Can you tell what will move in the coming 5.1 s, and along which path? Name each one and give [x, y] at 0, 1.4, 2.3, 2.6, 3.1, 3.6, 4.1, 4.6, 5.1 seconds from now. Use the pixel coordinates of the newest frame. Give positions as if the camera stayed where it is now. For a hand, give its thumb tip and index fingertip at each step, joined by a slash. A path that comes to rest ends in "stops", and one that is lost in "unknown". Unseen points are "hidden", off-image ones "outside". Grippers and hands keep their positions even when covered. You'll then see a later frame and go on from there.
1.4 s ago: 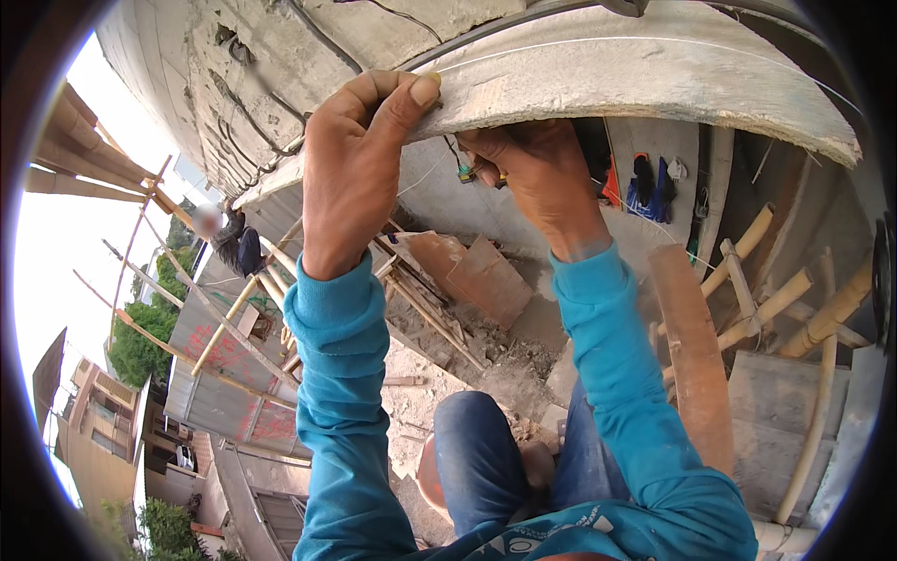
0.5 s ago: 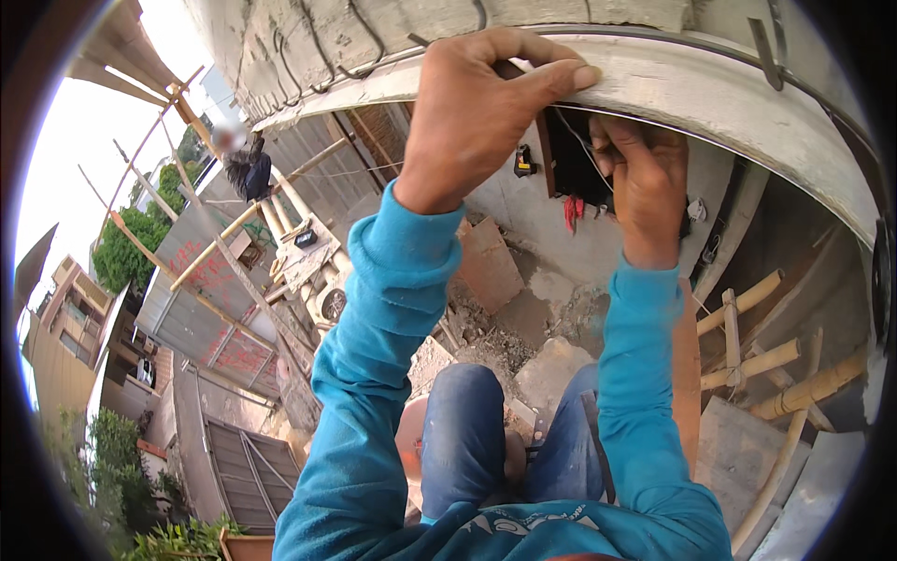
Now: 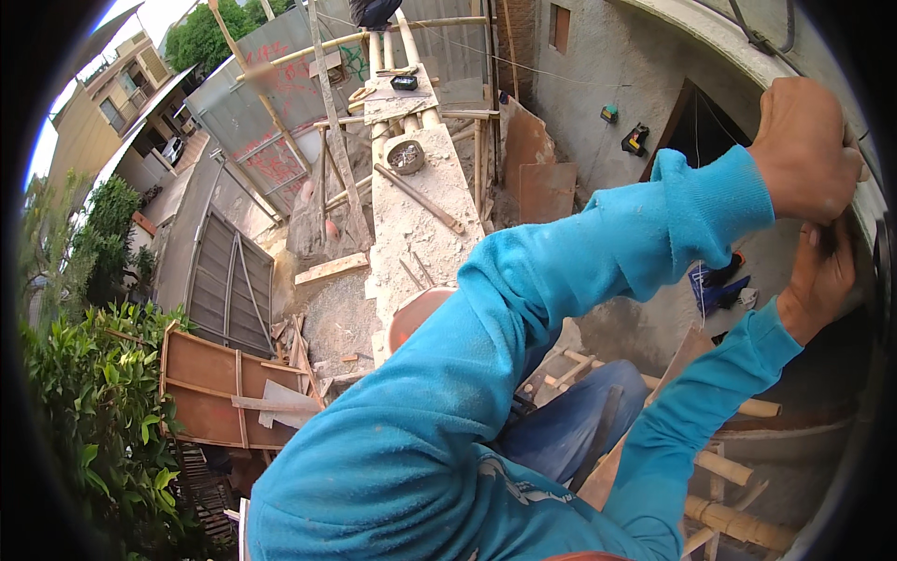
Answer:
thin metal tie wire: hidden [802, 199] [788, 227] [791, 245] [786, 222] [789, 212] [765, 230] [741, 282] [740, 270]
left hand: [847, 173]/[831, 161] [850, 164]/[830, 138] [783, 200]/[786, 180] [771, 242]/[786, 237] [763, 220]/[779, 224] [772, 216]/[795, 201] [812, 178]/[804, 171] [762, 244]/[750, 246] [750, 217]/[748, 225]
right hand: [826, 216]/[825, 201] [826, 208]/[825, 197] [795, 255]/[786, 231] [790, 266]/[786, 249] [803, 214]/[808, 203] [812, 198]/[812, 184] [784, 216]/[781, 211] [796, 278]/[785, 248] [777, 288]/[777, 269]

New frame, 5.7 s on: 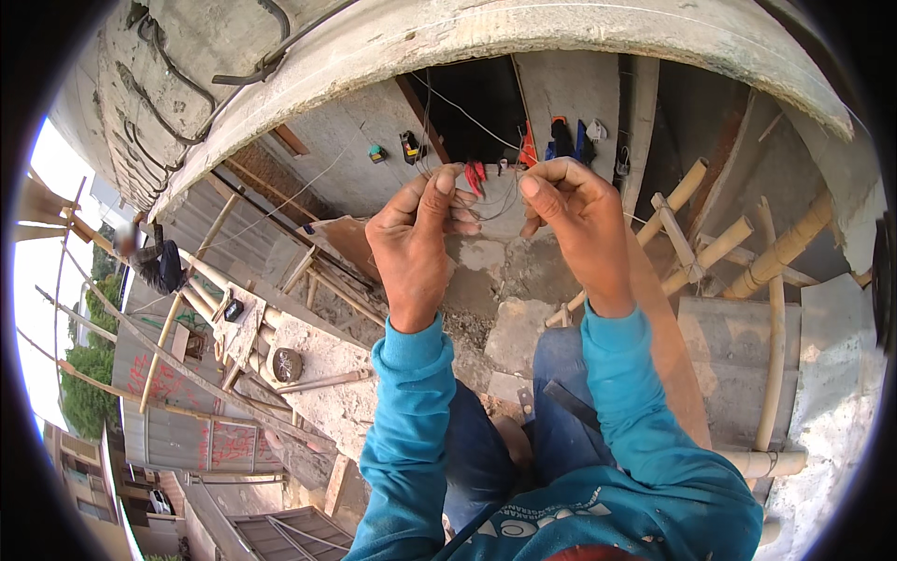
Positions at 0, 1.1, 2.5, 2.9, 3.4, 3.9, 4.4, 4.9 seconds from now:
thin metal tie wire: [498, 210] [463, 165] [539, 180] [551, 178] [564, 177] [554, 174] [553, 170] [537, 165]
left hand: [445, 174]/[458, 171] [440, 166]/[446, 158] [507, 199]/[512, 176] [509, 196]/[523, 174] [539, 197]/[545, 185] [526, 193]/[528, 178] [515, 176]/[520, 159] [521, 182]/[516, 171]
right hand: [525, 185]/[522, 186] [497, 232]/[491, 197] [583, 181]/[579, 176] [584, 183]/[580, 174] [592, 173]/[590, 161] [592, 175]/[584, 166] [619, 154]/[609, 120] [548, 160]/[543, 137]

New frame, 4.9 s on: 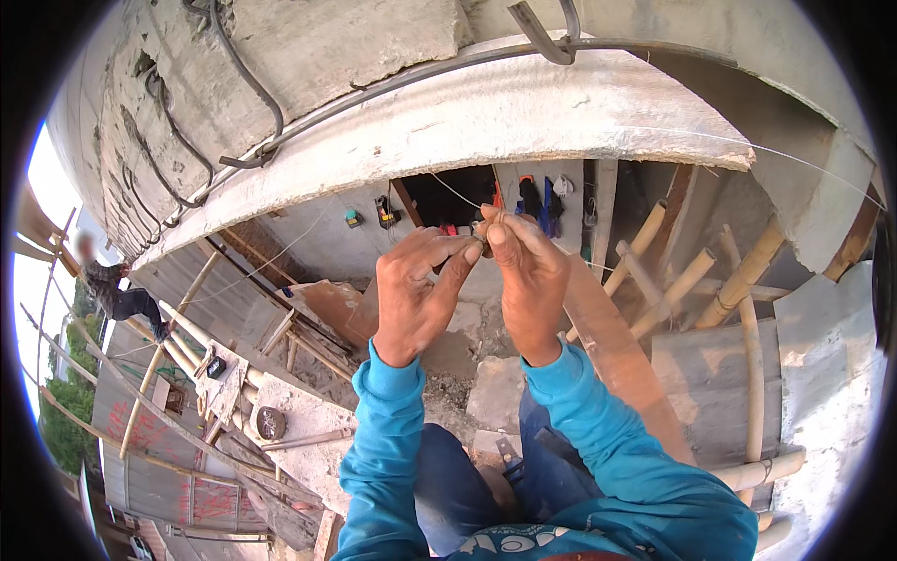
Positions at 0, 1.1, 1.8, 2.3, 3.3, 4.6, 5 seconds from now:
thin metal tie wire: [484, 238] [402, 249] [391, 252] [390, 246] hidden hidden hidden
red-handled snips: hidden hidden hidden [393, 525] [393, 525] [393, 525] [413, 507]
left hand: [472, 254]/[468, 244] [395, 261]/[386, 239] [386, 245]/[385, 250] [371, 248]/[395, 261] [388, 283]/[382, 275] [446, 503]/[441, 498] [433, 497]/[428, 489]
right hand: [492, 234]/[488, 214] [419, 256]/[412, 245] [416, 261]/[407, 253] [413, 265]/[409, 256] [433, 240]/[437, 218] unknown

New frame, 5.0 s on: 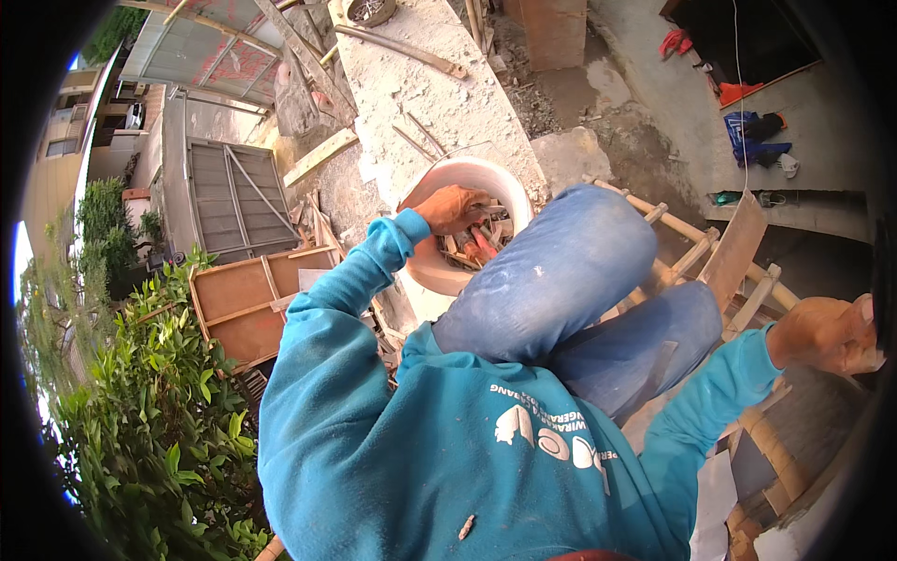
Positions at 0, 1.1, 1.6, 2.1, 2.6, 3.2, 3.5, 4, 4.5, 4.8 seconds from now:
red-handled snips: [481, 243] [786, 172] hidden [792, 140] [867, 321] hidden hidden hidden hidden hidden
left hand: [481, 220]/[485, 208] [591, 10]/[578, 49] [707, 29]/[702, 49] [677, 15]/[678, 50] [808, 220]/[781, 173] unknown

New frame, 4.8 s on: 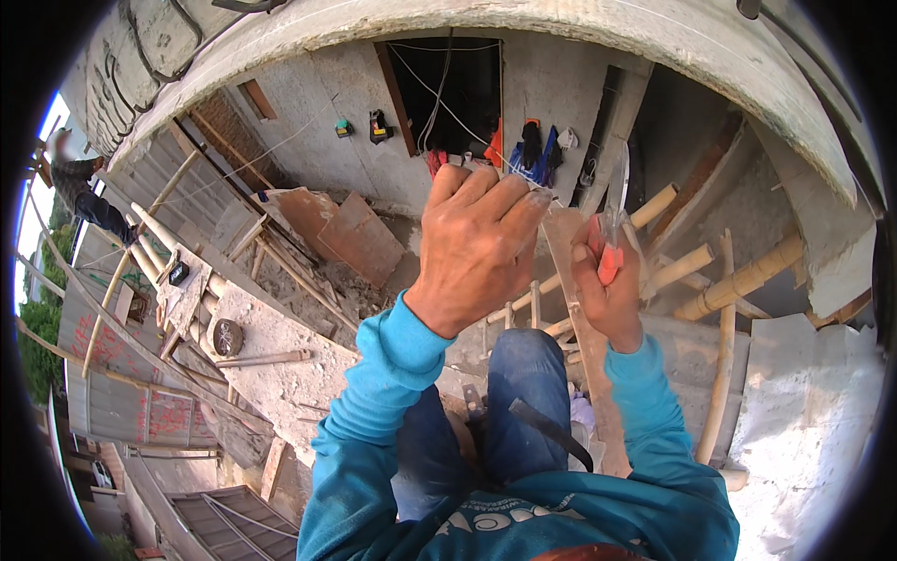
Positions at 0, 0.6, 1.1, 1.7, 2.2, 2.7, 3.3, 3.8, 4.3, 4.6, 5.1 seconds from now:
thin metal tie wire: [551, 198] [466, 116] [455, 143] [439, 186] [487, 109] outside outside hidden hidden hidden [437, 41]
red-handled snips: [612, 231] [398, 333] [400, 439] hidden hidden hidden hidden hidden hidden hidden hidden
left hand: [522, 210]/[544, 198] [571, 180]/[566, 176] [601, 191]/[583, 190] [414, 172]/[398, 150] [501, 140]/[486, 109] outside outside outside outside outside outside
right hand: [569, 261]/[570, 229] [418, 365]/[406, 344] [391, 439]/[366, 432] [463, 247]/[466, 222] [478, 169]/[504, 125] [456, 72]/[451, 38] [406, 52]/[393, 21] [411, 35]/[396, 5] [420, 28]/[421, 0] [416, 21]/[427, 9] [420, 19]/outside

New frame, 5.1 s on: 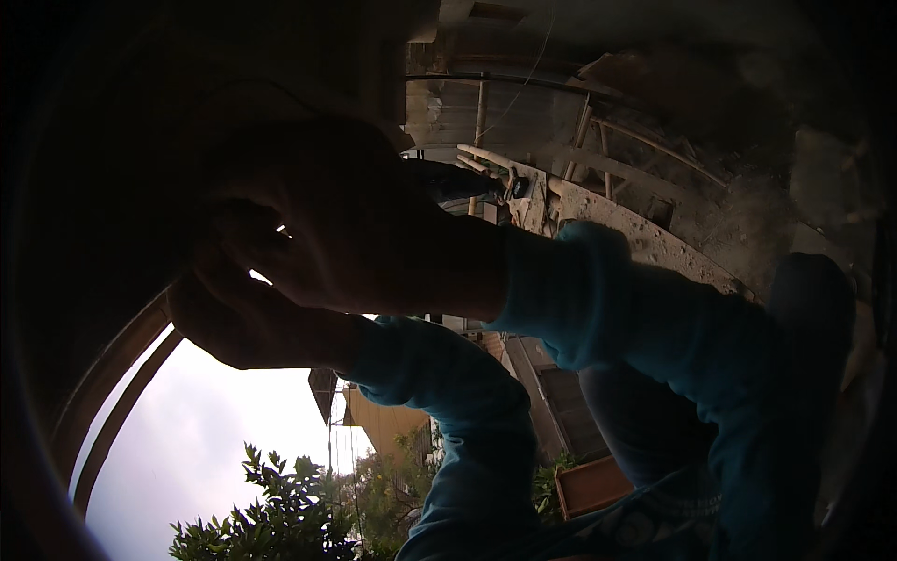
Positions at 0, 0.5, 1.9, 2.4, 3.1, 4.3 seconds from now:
thin metal tie wire: [287, 93] hidden [268, 90] [269, 91] hidden [199, 174]
left hand: [236, 216]/[204, 232] [236, 210]/[205, 223] [217, 237]/[194, 235] [215, 237]/[194, 232] [232, 208]/[203, 211] [160, 232]/[174, 186]
right hand: [225, 236]/[212, 202] [226, 227]/[208, 196] [215, 239]/[192, 203] [224, 244]/[197, 212] [223, 212]/[183, 191] [263, 141]/[243, 114]

